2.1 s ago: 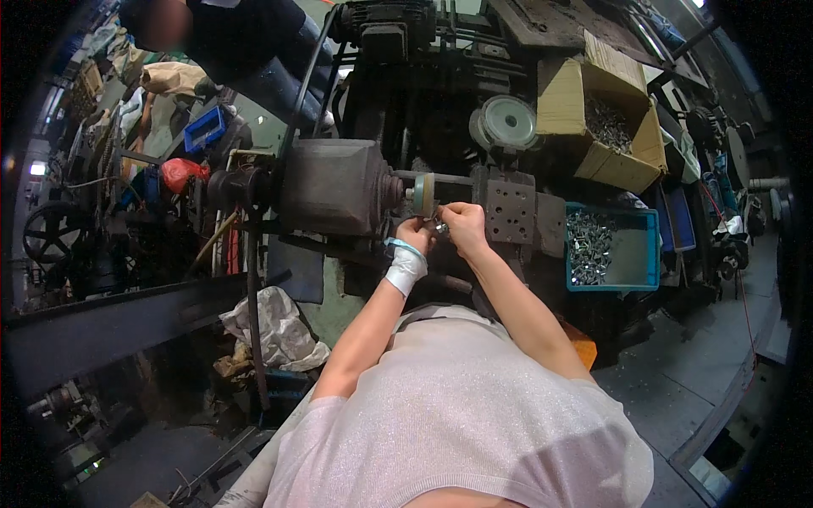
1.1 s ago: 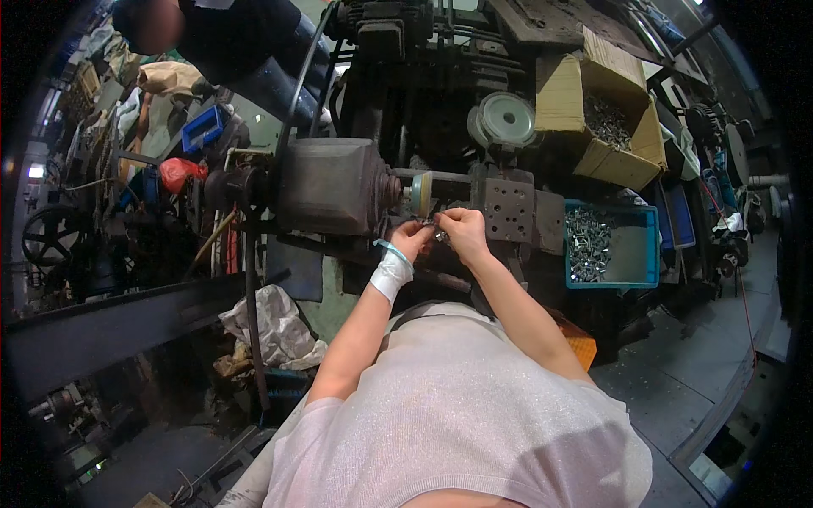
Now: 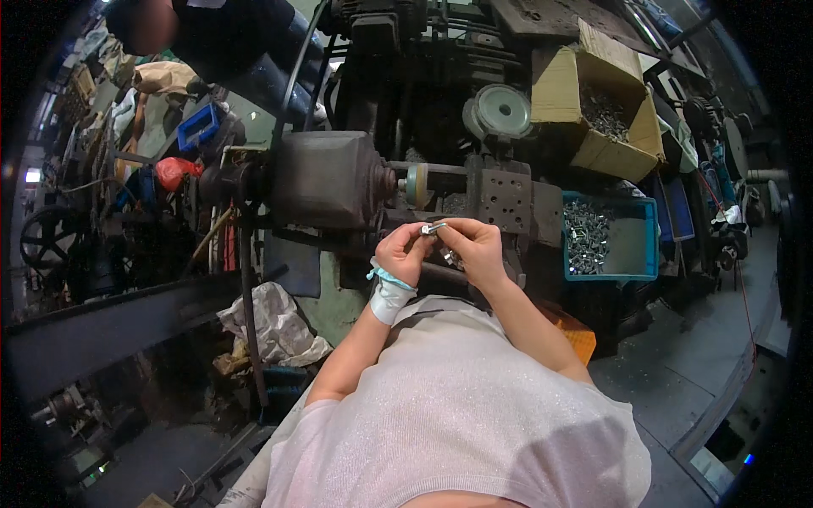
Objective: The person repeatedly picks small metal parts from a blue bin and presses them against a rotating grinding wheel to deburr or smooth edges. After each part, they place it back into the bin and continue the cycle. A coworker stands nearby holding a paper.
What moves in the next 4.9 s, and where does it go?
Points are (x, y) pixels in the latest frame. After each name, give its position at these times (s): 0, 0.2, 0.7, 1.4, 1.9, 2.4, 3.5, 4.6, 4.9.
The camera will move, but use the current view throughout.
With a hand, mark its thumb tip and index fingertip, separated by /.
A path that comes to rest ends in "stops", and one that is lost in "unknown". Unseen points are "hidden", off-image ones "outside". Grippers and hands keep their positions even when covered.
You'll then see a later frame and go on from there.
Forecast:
handful of small metal parts: (441, 244) (446, 246) (601, 157) hidden hidden hidden hidden hidden hidden
left hand: (429, 234)/(429, 227) (435, 238)/(434, 230) (407, 249)/(411, 247) (414, 248)/(416, 250) (422, 263)/(424, 265) (431, 260)/(433, 262) (423, 253)/(425, 254) stops
right hand: (443, 229)/(438, 227) (449, 230)/(443, 226) (607, 141)/(599, 140) (592, 248)/(599, 243) (570, 235)/(580, 208) (572, 230)/(583, 214) (574, 227)/(586, 213) (580, 223)/(580, 219) (580, 228)/(582, 227)

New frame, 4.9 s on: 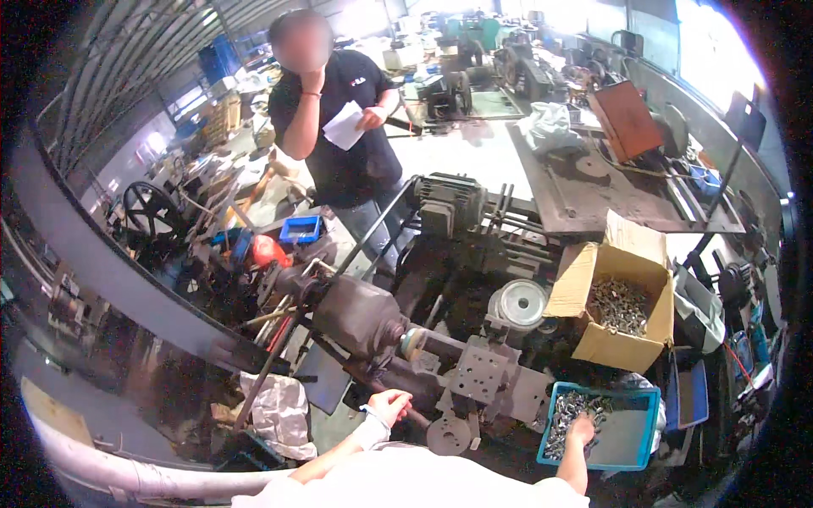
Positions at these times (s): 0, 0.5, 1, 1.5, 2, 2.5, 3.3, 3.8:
handful of small metal parts: hidden (589, 415) (596, 423) (580, 419) (401, 397) (382, 407) (389, 404) (405, 381)
left hand: (408, 396)/(411, 398) (403, 397)/(406, 400) (406, 396)/(409, 398) (412, 385)/(419, 389) (412, 378)/(421, 389) (401, 383)/(406, 394) (400, 386)/(409, 392) (415, 381)/(417, 379)
right hand: (579, 419)/(582, 419) (583, 417)/(584, 414) (611, 419)/(608, 416) (593, 409)/(592, 397) (390, 394)/(387, 386) (377, 399)/(379, 394) (431, 377)/(432, 375) (425, 370)/(426, 370)

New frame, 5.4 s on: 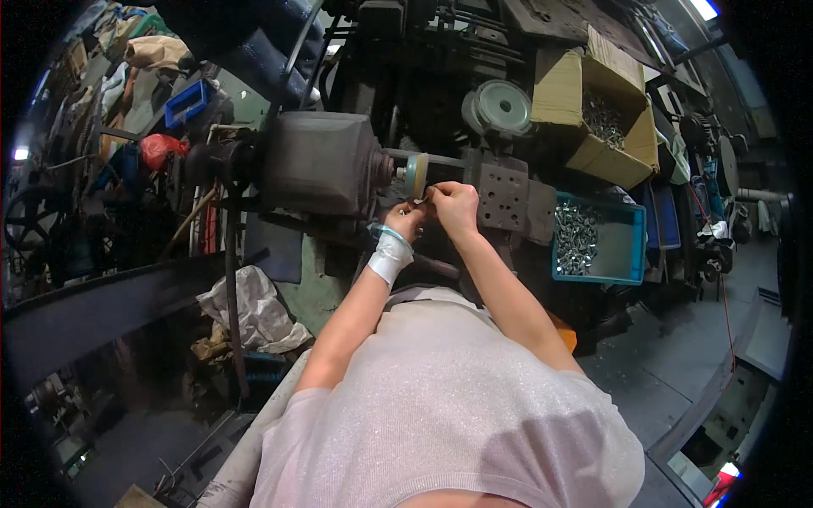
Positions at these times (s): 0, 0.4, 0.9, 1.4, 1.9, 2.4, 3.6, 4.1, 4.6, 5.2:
handful of small metal parts: (413, 207) (422, 214) (414, 210) (410, 205) (411, 233) (412, 220) (410, 206) (418, 216) (416, 212) (412, 205)
right hand: (433, 189)/(433, 189) (439, 200)/(435, 197) (432, 197)/(431, 196) (431, 189)/(430, 188) (428, 223)/(426, 220) (434, 209)/(434, 212) (432, 191)/(431, 190) (434, 203)/(431, 199) (433, 201)/(431, 202) (430, 191)/(430, 190)

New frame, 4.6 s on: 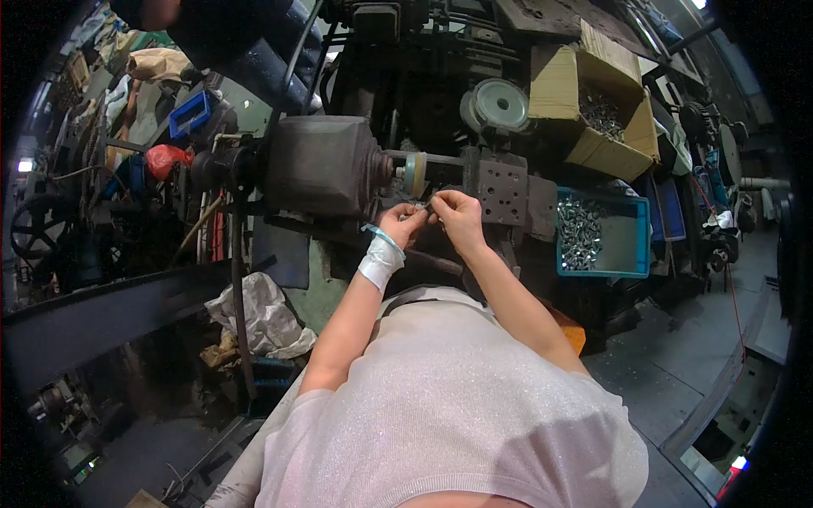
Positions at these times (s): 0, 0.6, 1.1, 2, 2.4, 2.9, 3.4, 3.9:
handful of small metal parts: (417, 211) (413, 205) (411, 231) (413, 218) (414, 206) (412, 205) (421, 220) (414, 207)
left hand: (424, 213)/(422, 215) (424, 204)/(418, 206) (400, 205)/(421, 212) (424, 216)/(426, 218) (423, 205)/(423, 210) (420, 202)/(420, 209) (418, 213)/(425, 221) (423, 203)/(422, 209)

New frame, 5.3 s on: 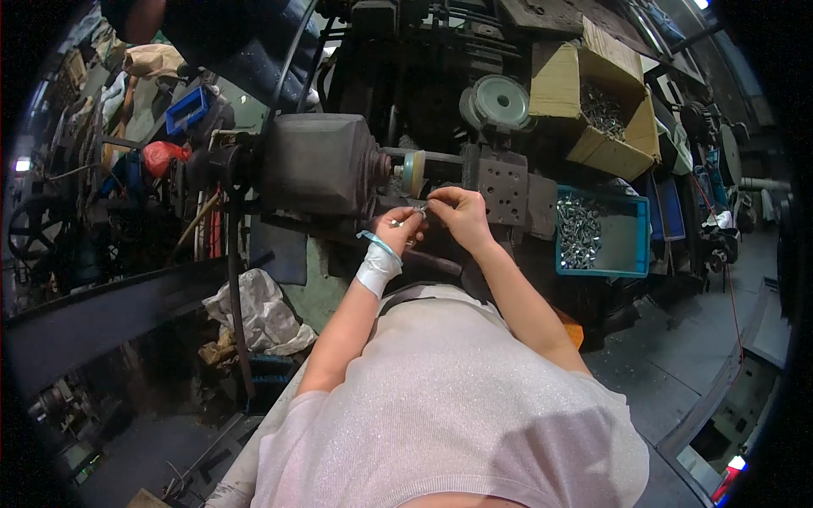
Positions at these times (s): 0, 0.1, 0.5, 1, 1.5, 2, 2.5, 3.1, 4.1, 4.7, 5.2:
handful of small metal parts: (409, 216) (410, 213) (410, 205) (410, 211) (418, 217) (408, 208) (411, 209) (413, 226) (417, 202) (425, 209) (423, 207)
left hand: (419, 216)/(421, 214) (419, 212)/(421, 213) (421, 203)/(418, 206) (416, 207)/(419, 214) (421, 212)/(421, 215) (417, 208)/(416, 206) (418, 206)/(420, 209) (431, 235)/(426, 221) (422, 201)/(423, 208) (412, 211)/(420, 222) (424, 210)/(423, 212)
right hand: (432, 202)/(432, 197) (433, 197)/(433, 193) (430, 189)/(428, 188) (432, 195)/(431, 194) (433, 201)/(433, 200) (430, 193)/(430, 189) (435, 194)/(431, 191) (423, 217)/(421, 213) (428, 190)/(427, 189) (436, 203)/(432, 199) (433, 196)/(430, 195)

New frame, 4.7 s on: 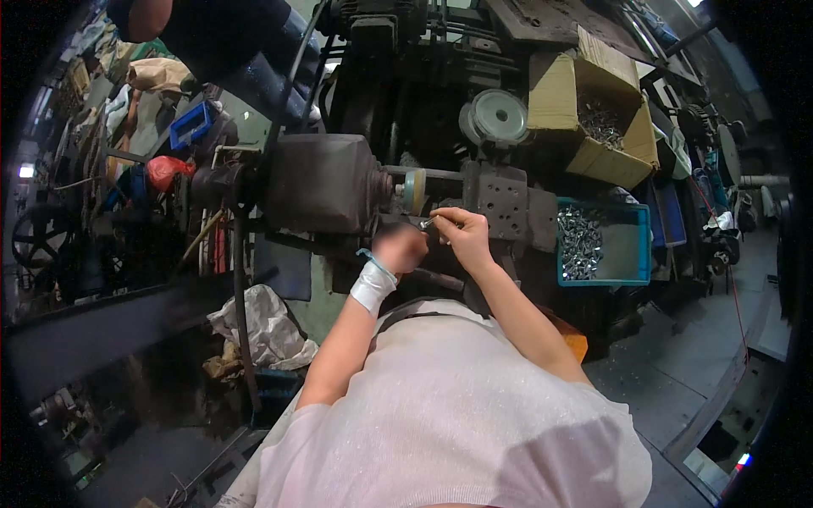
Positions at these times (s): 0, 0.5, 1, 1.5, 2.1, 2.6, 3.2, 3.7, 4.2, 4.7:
handful of small metal parts: (427, 226) (425, 224) (420, 221) (435, 236) (455, 259) (447, 273) (434, 260) (435, 246) (439, 243) (426, 224)
left hand: (414, 229)/(423, 240) (426, 227)/(425, 229) (420, 224)/(423, 224) (435, 240)/(434, 235) (398, 232)/(410, 232) (404, 234)/(416, 237) (410, 231)/(421, 236) (432, 251)/(433, 245) (429, 246)/(428, 242) (426, 230)/(428, 231)
right hand: (438, 220)/(434, 216) (434, 213)/(432, 212) (431, 210)/(431, 206) (447, 234)/(444, 229) (457, 232)/(458, 244) (440, 251)/(433, 251) (422, 268)/(421, 259) (442, 242)/(440, 241) (438, 235)/(438, 233) (433, 217)/(435, 215)

